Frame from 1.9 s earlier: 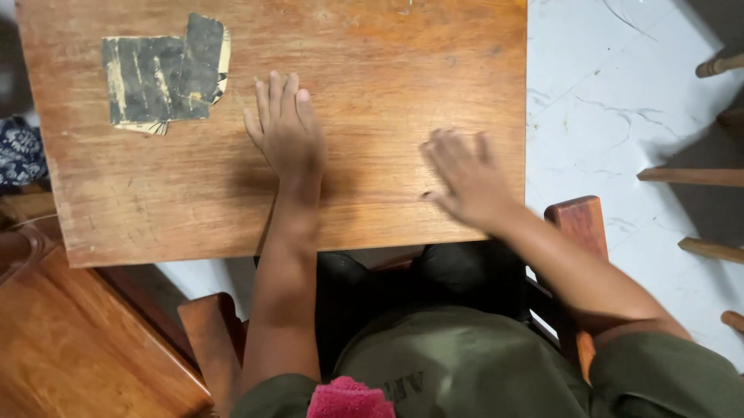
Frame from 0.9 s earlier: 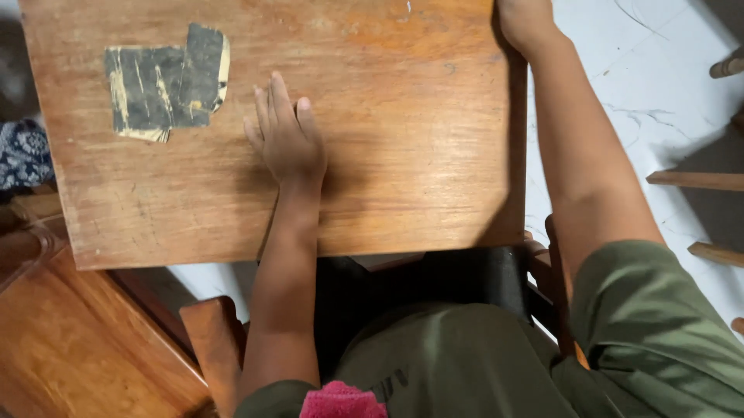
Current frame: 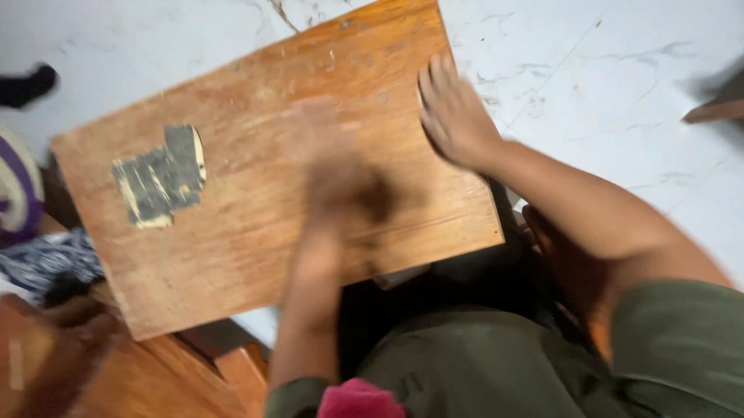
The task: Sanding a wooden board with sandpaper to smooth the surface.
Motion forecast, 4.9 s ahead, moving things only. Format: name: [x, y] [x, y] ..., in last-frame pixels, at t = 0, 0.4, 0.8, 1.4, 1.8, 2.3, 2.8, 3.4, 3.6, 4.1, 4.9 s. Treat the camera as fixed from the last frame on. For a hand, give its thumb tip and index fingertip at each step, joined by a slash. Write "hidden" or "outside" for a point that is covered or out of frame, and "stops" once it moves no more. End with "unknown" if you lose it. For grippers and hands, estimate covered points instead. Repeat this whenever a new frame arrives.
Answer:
wooden table board: [285, 168] [285, 168] [285, 168] [285, 168] [285, 168] [285, 168] [273, 173] [282, 152] [275, 152] [252, 168] [196, 243]
reddish-brown folded sandpaper: [437, 70] [427, 15] [471, 85] [429, 33] [458, 94] hidden hidden hidden hidden hidden [407, 148]
left hand: [341, 127]/[314, 100] [417, 77]/[404, 48] [420, 74]/[405, 44] [417, 79]/[402, 46] [418, 80]/[402, 47] [399, 132]/[398, 103] [279, 302]/[266, 305] [240, 254]/[240, 272] [221, 237]/[221, 234] [179, 219]/[179, 226] [193, 215]/[151, 214]
right hand: [420, 112]/[423, 68] [432, 32]/outside [469, 111]/[456, 96] [444, 42]/[445, 41] [466, 103]/[464, 94] unknown

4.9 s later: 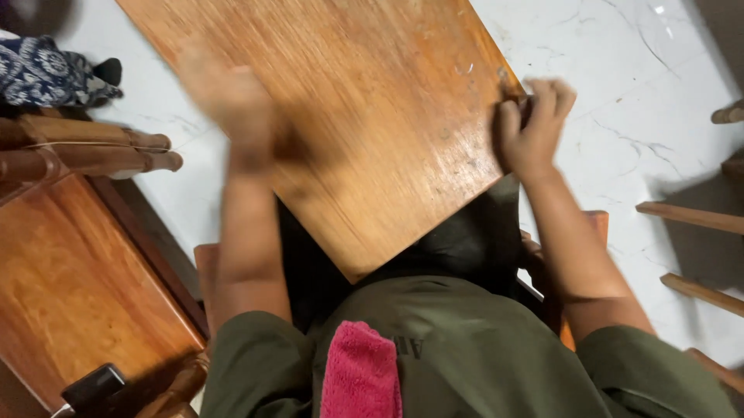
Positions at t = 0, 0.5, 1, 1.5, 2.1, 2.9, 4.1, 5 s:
wooden table board: [331, 75] [331, 75] [331, 75] [342, 102] [341, 92] [358, 108] [352, 101] [366, 89]
reddish-brown folded sandpaper: [523, 107] [448, 118] [444, 147] [481, 94] [483, 91] [489, 129] [416, 175] [436, 151]
left hand: [240, 75]/[196, 48] [360, 67]/[345, 42] [356, 67]/[345, 43] [276, 152]/[237, 140] [277, 152]/[261, 147] [269, 151]/[259, 169] [288, 134]/[295, 134] [447, 168]/[437, 147]
right hand: [505, 108]/[513, 93] [441, 156]/[431, 125] [456, 164]/[432, 156] [493, 112]/[523, 65] [495, 108]/[510, 107] [498, 149]/[512, 153] [480, 151]/[515, 113] [499, 122]/[508, 90]

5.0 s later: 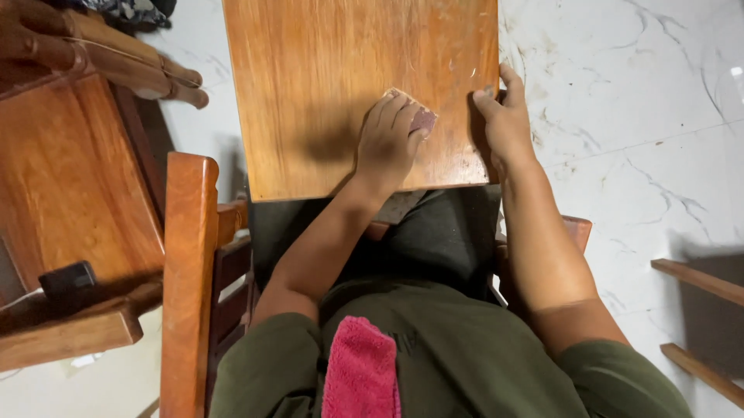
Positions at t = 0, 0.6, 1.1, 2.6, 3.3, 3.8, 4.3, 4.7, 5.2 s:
reddish-brown folded sandpaper: [413, 114] [409, 153] [402, 67] [387, 132] [403, 153] [406, 86] [425, 13] [434, 69] [438, 131]
left hand: [421, 135]/[415, 110] [424, 173]/[424, 175] [416, 82]/[417, 64] [336, 53]/[336, 31] [337, 53]/[336, 30] [339, 50]/[339, 30] [382, 68]/[394, 35] [387, 60]/[395, 34] [388, 62]/[395, 37]
right hand: [480, 94]/[500, 66] [486, 96]/[500, 60] [485, 96]/[501, 56] [384, 155]/[375, 127] [401, 178]/[394, 151] [409, 128]/[394, 89] [424, 44]/outside [434, 101]/[426, 65] [440, 154]/[432, 122]

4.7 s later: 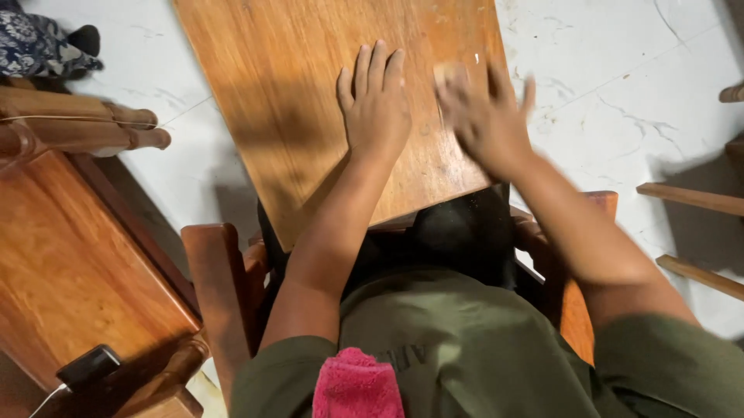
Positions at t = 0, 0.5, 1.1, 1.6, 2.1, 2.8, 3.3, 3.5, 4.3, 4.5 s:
reddish-brown folded sandpaper: [452, 84] [470, 147] [467, 139] [475, 13] [475, 3] [491, 18] [500, 51] [494, 34] [509, 102] [513, 130]
left hand: [397, 82]/[399, 52] [397, 83]/[399, 55] [409, 87]/[404, 58] [413, 88]/[408, 62] [414, 85]/[410, 62] stops
right hand: [457, 115]/[442, 80] [473, 167]/[460, 138] [465, 158]/[458, 125] [471, 48]/[469, 10] [472, 9]/outside [493, 25]/[490, 18] [494, 56]/[508, 44] [492, 34]/[494, 40] [503, 129]/[516, 88] [510, 156]/[508, 119]

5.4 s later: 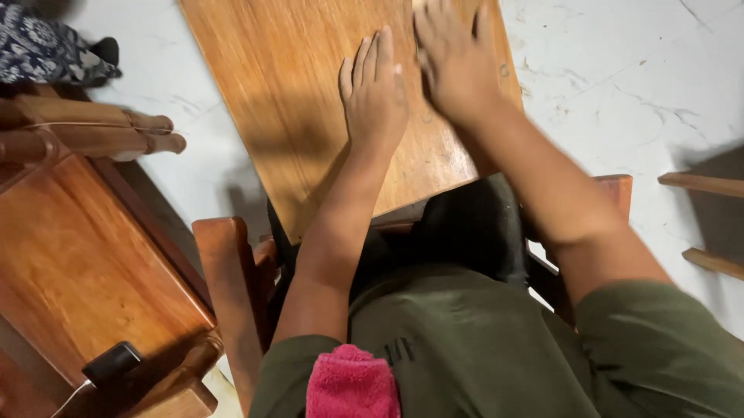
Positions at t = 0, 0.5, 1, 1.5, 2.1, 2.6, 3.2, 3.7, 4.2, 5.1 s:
reddish-brown folded sandpaper: [430, 14] [437, 84] [470, 116] [510, 105] [493, 93] [495, 80] [499, 116] [492, 81] [438, 58] outside
left hand: [395, 68]/[386, 30] [420, 98]/[427, 66] [481, 135]/[485, 113] [516, 102]/[516, 90] [421, 116]/[434, 97] [424, 115]/[435, 97] [424, 117]/[436, 99] [427, 115]/[438, 97] [442, 102]/[424, 49] [379, 5]/outside
right hand: [422, 57]/[419, 19] [523, 85]/[525, 66] [524, 88]/[528, 39] [538, 59]/[528, 46] [500, 69]/[515, 70] [505, 56]/[522, 57] [508, 89]/[523, 86] [505, 49]/[524, 48] [423, 57]/[442, 47] unknown

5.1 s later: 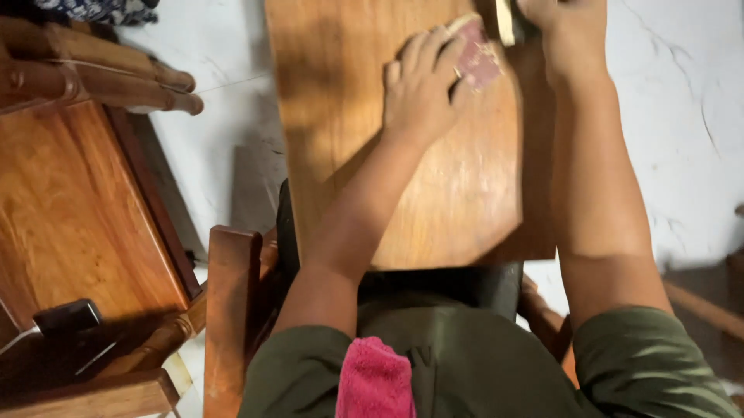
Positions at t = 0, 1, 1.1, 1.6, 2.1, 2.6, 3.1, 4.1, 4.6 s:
reddish-brown folded sandpaper: [474, 53] [421, 186] [418, 187] [420, 185] [423, 185] [424, 186] [425, 189] [424, 197] [432, 199]
gray folded sandpaper piece: hidden [483, 244] [479, 230] [514, 181] [516, 214] [524, 199] [522, 235] [534, 187] [502, 166]
left hand: [466, 82]/[460, 36] [413, 210]/[423, 188] [420, 206]/[423, 189] [422, 203]/[425, 183] [424, 203]/[426, 184] [423, 203]/[426, 184] [420, 205]/[429, 187] [426, 213]/[432, 196] [541, 201]/[533, 154]

